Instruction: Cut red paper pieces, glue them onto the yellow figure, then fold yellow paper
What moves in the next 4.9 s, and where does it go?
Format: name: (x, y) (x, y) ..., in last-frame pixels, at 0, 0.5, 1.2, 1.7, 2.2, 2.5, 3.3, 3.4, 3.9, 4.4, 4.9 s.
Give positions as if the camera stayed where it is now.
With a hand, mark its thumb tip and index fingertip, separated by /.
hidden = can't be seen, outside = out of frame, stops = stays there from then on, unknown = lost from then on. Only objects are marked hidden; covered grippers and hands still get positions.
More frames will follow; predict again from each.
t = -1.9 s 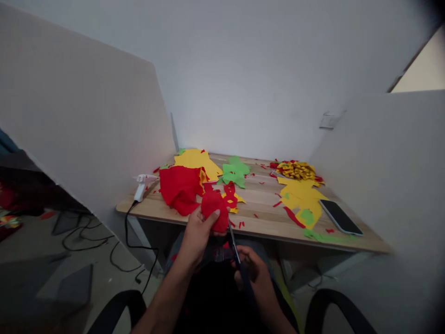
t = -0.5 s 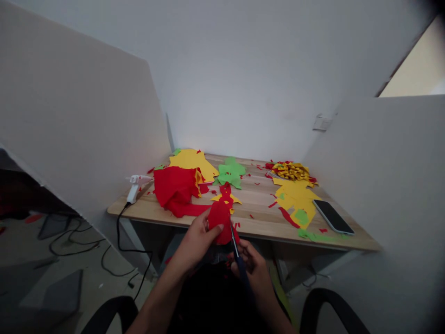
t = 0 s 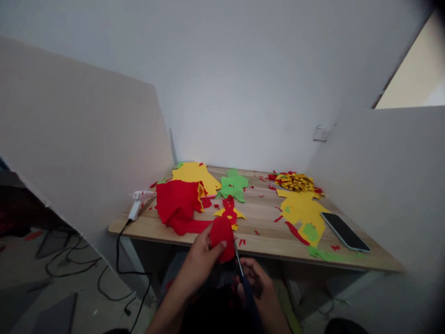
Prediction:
scissors with dark blue handles: (242, 276) (242, 267) (242, 268) (246, 269) (252, 271) (260, 262) (245, 281) (242, 288) (240, 290) (242, 292) (239, 287)
rounded red paper piece: (222, 238) (225, 241) (224, 246) (230, 252) (225, 244) (227, 239) (220, 229) (220, 229) (223, 231) stops
left hand: (231, 241)/(229, 232) (232, 242)/(229, 231) (233, 246)/(230, 238) (238, 254)/(237, 249) (233, 244)/(231, 244) (229, 237)/(225, 230) (225, 233)/(217, 233) (223, 233)/(215, 233) (225, 239)/(217, 238) (224, 243)/(216, 236) (224, 242)/(215, 234)
right hand: (234, 288)/(236, 268) (237, 287)/(239, 261) (238, 287)/(239, 264) (238, 280)/(242, 262) (243, 281)/(245, 262) (254, 272)/(251, 257) (238, 299)/(236, 269) (235, 308)/(232, 275) (232, 311)/(230, 278) (236, 320)/(232, 283) (229, 311)/(233, 287)

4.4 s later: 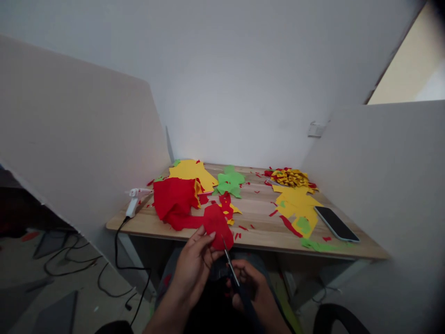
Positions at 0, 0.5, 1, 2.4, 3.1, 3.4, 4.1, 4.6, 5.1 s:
scissors with dark blue handles: (234, 278) (232, 275) (235, 275) (235, 268) (245, 243) (256, 208) (255, 199) (236, 185) (234, 179)
rounded red paper piece: (218, 227) (217, 226) (222, 229) (224, 239) (204, 220) (209, 205) (222, 194) (225, 188) (222, 180)
left hand: (217, 234)/(210, 228) (218, 233)/(209, 227) (225, 234)/(210, 218) (230, 237)/(222, 220) (211, 217)/(206, 212) (217, 205)/(210, 204) (224, 192)/(220, 197) (226, 190)/(227, 188) (219, 174)/(223, 177)
right hand: (229, 303)/(226, 271) (223, 296)/(227, 275) (226, 292)/(229, 272) (225, 280)/(230, 266) (244, 255)/(246, 238) (259, 211)/(260, 203) (251, 201)/(253, 194) (230, 188)/(229, 185) (225, 179)/(228, 179)

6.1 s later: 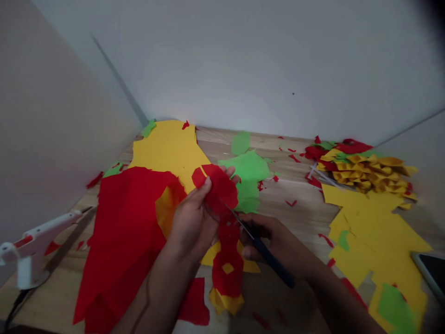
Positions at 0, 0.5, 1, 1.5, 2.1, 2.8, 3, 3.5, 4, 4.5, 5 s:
scissors with dark blue handles: (253, 239) (251, 235) (252, 235) (251, 233) (248, 237) (242, 240) (241, 239) (243, 239) (246, 241) (281, 239) (289, 210)
rounded red paper piece: (218, 188) (215, 189) (211, 192) (215, 194) (212, 198) (208, 202) (209, 202) (210, 203) (212, 193) (212, 197) (227, 206)
left hand: (210, 178)/(221, 168) (211, 182)/(222, 168) (216, 204)/(218, 163) (211, 178)/(221, 171) (208, 180)/(222, 174) (208, 184)/(222, 178) (211, 183)/(224, 179) (211, 184)/(224, 179) (205, 179)/(217, 170) (202, 179)/(214, 169) (224, 189)/(239, 183)
right hand: (238, 255)/(239, 239) (238, 257)/(241, 248) (236, 254)/(241, 242) (239, 254)/(238, 232) (235, 256)/(241, 246) (231, 259)/(222, 237) (231, 257)/(223, 237) (231, 256)/(224, 237) (240, 261)/(242, 245) (274, 242)/(272, 227) (260, 218)/(258, 205)

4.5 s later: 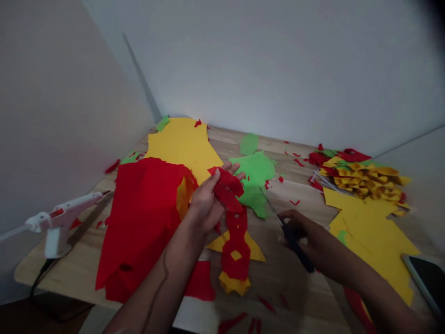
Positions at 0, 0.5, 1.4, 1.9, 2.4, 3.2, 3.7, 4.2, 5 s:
scissors with dark blue handles: (286, 230) (294, 209) stops
rounded red paper piece: (227, 187) (240, 195) (208, 236) (209, 238) hidden hidden hidden (216, 238) (194, 246)
left hand: (220, 170)/(229, 163) (240, 180)/(253, 177) (218, 209)/(219, 208) (221, 210)/(222, 208) (238, 243)/(242, 237) (234, 239)/(237, 236) (232, 235)/(239, 233) (223, 219)/(226, 199) unknown
right hand: (280, 233)/(277, 221) (270, 208)/(268, 198) (255, 235)/(258, 245) (254, 238)/(261, 249) (260, 246)/(248, 238) (262, 250)/(246, 244) (263, 249)/(249, 244) (233, 248)/(232, 244) (240, 250)/(238, 255)

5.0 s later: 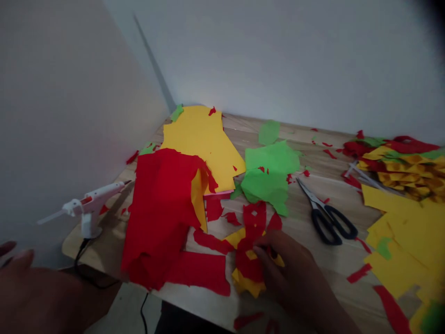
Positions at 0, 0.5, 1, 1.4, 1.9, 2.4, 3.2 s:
white hot glue gun: (93, 204) (157, 220) (257, 246) (306, 247) (339, 269) (308, 279) (306, 274)
right hand: (257, 249)/(255, 254) (233, 272)/(227, 272) (217, 282)/(215, 262) (284, 277)/(273, 265) (328, 277)/(319, 289) (304, 290)/(299, 291) (302, 284)/(301, 292)

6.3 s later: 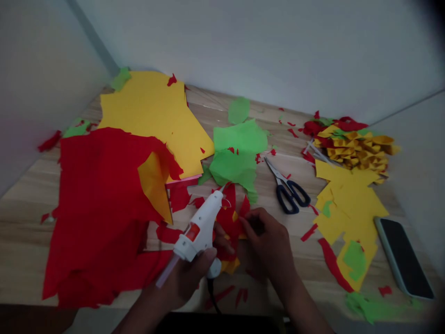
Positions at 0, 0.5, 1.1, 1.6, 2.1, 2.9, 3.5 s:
white hot glue gun: (201, 231) (200, 233) (199, 232) (193, 236) (201, 236) (198, 238) (188, 261)
left hand: (214, 245)/(226, 251) (217, 246)/(226, 242) (213, 245)/(224, 250) (214, 250)/(225, 255) (215, 251)/(225, 262) (214, 255)/(213, 273) (223, 280)/(227, 253)
right hand: (243, 219)/(245, 222) (253, 222)/(249, 218) (243, 239)/(235, 230) (256, 235)/(242, 224) (251, 239)/(238, 228) (239, 239)/(229, 222) (257, 251)/(258, 263)

